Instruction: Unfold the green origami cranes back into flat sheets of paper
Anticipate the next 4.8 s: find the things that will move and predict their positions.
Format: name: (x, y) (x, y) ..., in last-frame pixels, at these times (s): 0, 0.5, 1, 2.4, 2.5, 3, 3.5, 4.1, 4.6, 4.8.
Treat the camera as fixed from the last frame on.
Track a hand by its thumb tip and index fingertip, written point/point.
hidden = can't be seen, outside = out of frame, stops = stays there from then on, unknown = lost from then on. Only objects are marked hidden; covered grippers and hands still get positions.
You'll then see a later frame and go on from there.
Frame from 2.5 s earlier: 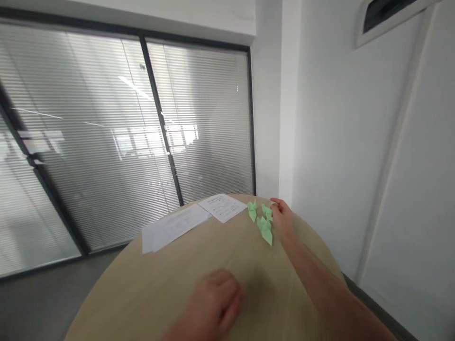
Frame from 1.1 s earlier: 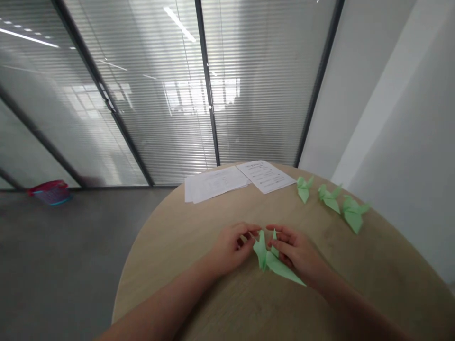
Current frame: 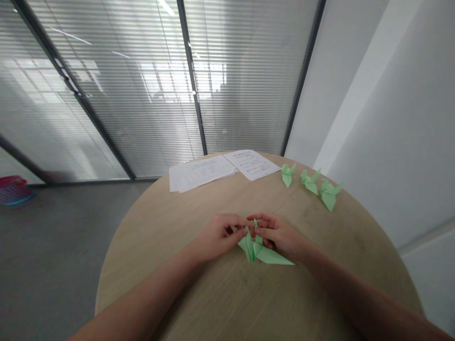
green origami crane: (257, 250) (256, 247) (256, 248) (244, 216) (241, 209) (243, 217) (257, 233) (257, 230) stops
left hand: (247, 231)/(253, 232) (241, 224)/(250, 224) (242, 228)/(248, 227) (233, 206)/(232, 213) (229, 203)/(228, 210) (234, 206)/(231, 208) (247, 224)/(248, 221) (248, 224)/(249, 221) (249, 227)/(251, 222) (244, 220)/(246, 220)
right hand: (253, 231)/(248, 222) (255, 229)/(249, 219) (253, 229)/(249, 220) (269, 207)/(267, 198) (270, 207)/(268, 198) (259, 228)/(251, 206) (253, 224)/(251, 224) (256, 220)/(254, 221) stops

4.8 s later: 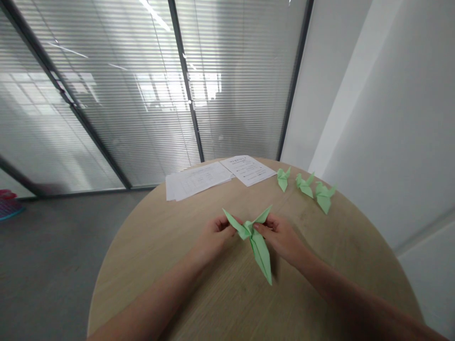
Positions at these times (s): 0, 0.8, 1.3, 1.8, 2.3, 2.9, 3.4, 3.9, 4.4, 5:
green origami crane: (253, 237) (259, 227) (254, 231) (245, 229) (250, 226) (249, 218) (246, 223) (243, 232) (242, 231) (239, 226)
left hand: (241, 227)/(244, 227) (246, 243)/(250, 244) (250, 235)/(250, 238) (244, 227)/(238, 228) (248, 234)/(245, 222) (247, 236)/(244, 225) (236, 220)/(240, 231) (237, 225)/(236, 236) (237, 227)/(233, 239) (229, 222)/(227, 225)
right hand: (253, 226)/(250, 226) (262, 213)/(260, 215) (256, 221)/(258, 222) (252, 227)/(255, 222) (259, 217)/(260, 222) (256, 222)/(260, 224) (255, 225)/(261, 224) (256, 225)/(253, 219) (256, 225)/(251, 216) (257, 229)/(251, 218)

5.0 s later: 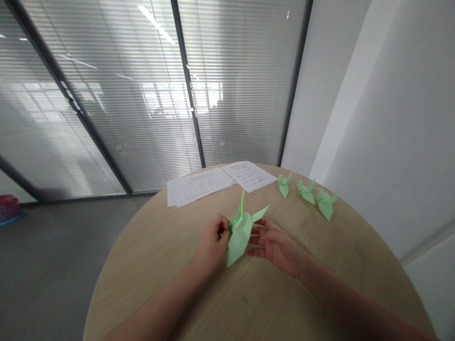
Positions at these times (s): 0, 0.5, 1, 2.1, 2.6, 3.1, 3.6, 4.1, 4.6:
green origami crane: (240, 233) (246, 232) (249, 240) (245, 228) (243, 227) (246, 229) (242, 224) (242, 224) (259, 223)
left hand: (230, 229)/(228, 232) (241, 233)/(242, 230) (247, 247)/(244, 240) (226, 219)/(222, 223) unknown
right hand: (259, 237)/(253, 225) (253, 232)/(248, 228) (251, 240)/(249, 232) (262, 222)/(256, 223) (261, 225)/(256, 225) (262, 224)/(263, 227) (265, 226)/(259, 224) (263, 224)/(257, 221) (271, 222)/(271, 220)

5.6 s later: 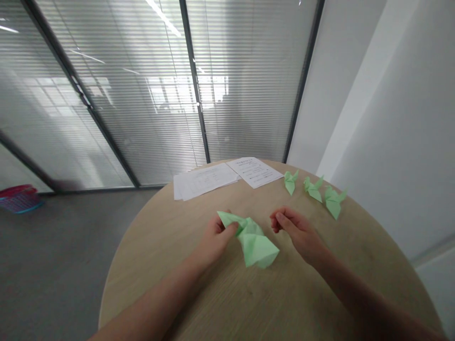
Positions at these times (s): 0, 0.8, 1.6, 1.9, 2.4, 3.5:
green origami crane: (251, 240) (236, 225) (240, 254) (240, 250) (248, 247) (239, 241)
left hand: (240, 224)/(238, 229) (218, 207)/(218, 210) (227, 211)/(224, 208) (227, 206)/(226, 209) (225, 218)/(226, 202) (226, 226)/(221, 211)
right hand: (275, 217)/(271, 222) (262, 235)/(274, 244) (258, 223)/(244, 232) (262, 225)/(255, 221) unknown

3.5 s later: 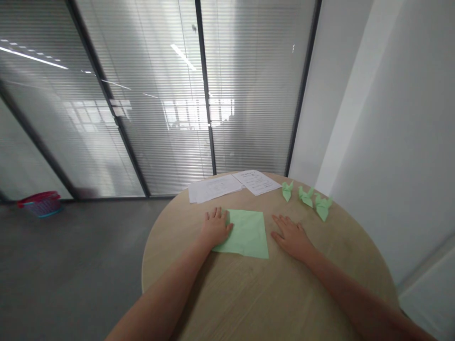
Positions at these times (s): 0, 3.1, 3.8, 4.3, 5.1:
green origami crane: (243, 233) (182, 219) stops
green origami crane: (323, 207) (323, 207) (320, 200) (317, 204) (261, 228)
left hand: (233, 223)/(229, 211) (218, 207)/(221, 206) (244, 223)/(246, 227) (240, 225)/(246, 228) (248, 213)/(249, 209)
right hand: (274, 232)/(273, 217) (340, 199)/(341, 191) (317, 200)/(335, 190) (321, 197)/(330, 190) (261, 214)/(261, 215)

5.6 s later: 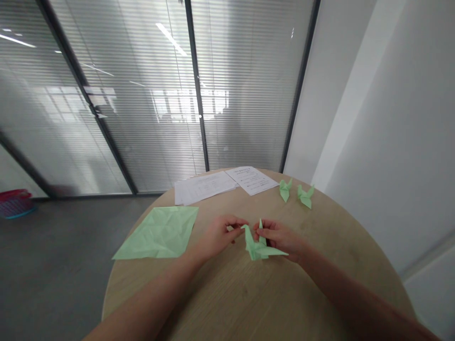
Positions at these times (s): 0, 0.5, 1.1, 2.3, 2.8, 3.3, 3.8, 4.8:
green origami crane: (258, 247) (260, 250) (255, 247) (250, 221) (242, 220) (247, 224) (254, 230) (248, 226)
left hand: (244, 228)/(249, 226) (247, 231)/(249, 232) (246, 222)/(245, 224) (237, 213)/(235, 215) (231, 208)/(229, 212) (244, 223)/(245, 224) (249, 228)/(243, 224) (240, 219)/(238, 219)
right hand: (255, 231)/(253, 232) (256, 234)/(253, 233) (253, 231)/(249, 230) (262, 215)/(262, 220) (254, 230)/(256, 231) (258, 218)/(250, 218) (257, 224)/(253, 224) (257, 224)/(252, 220)

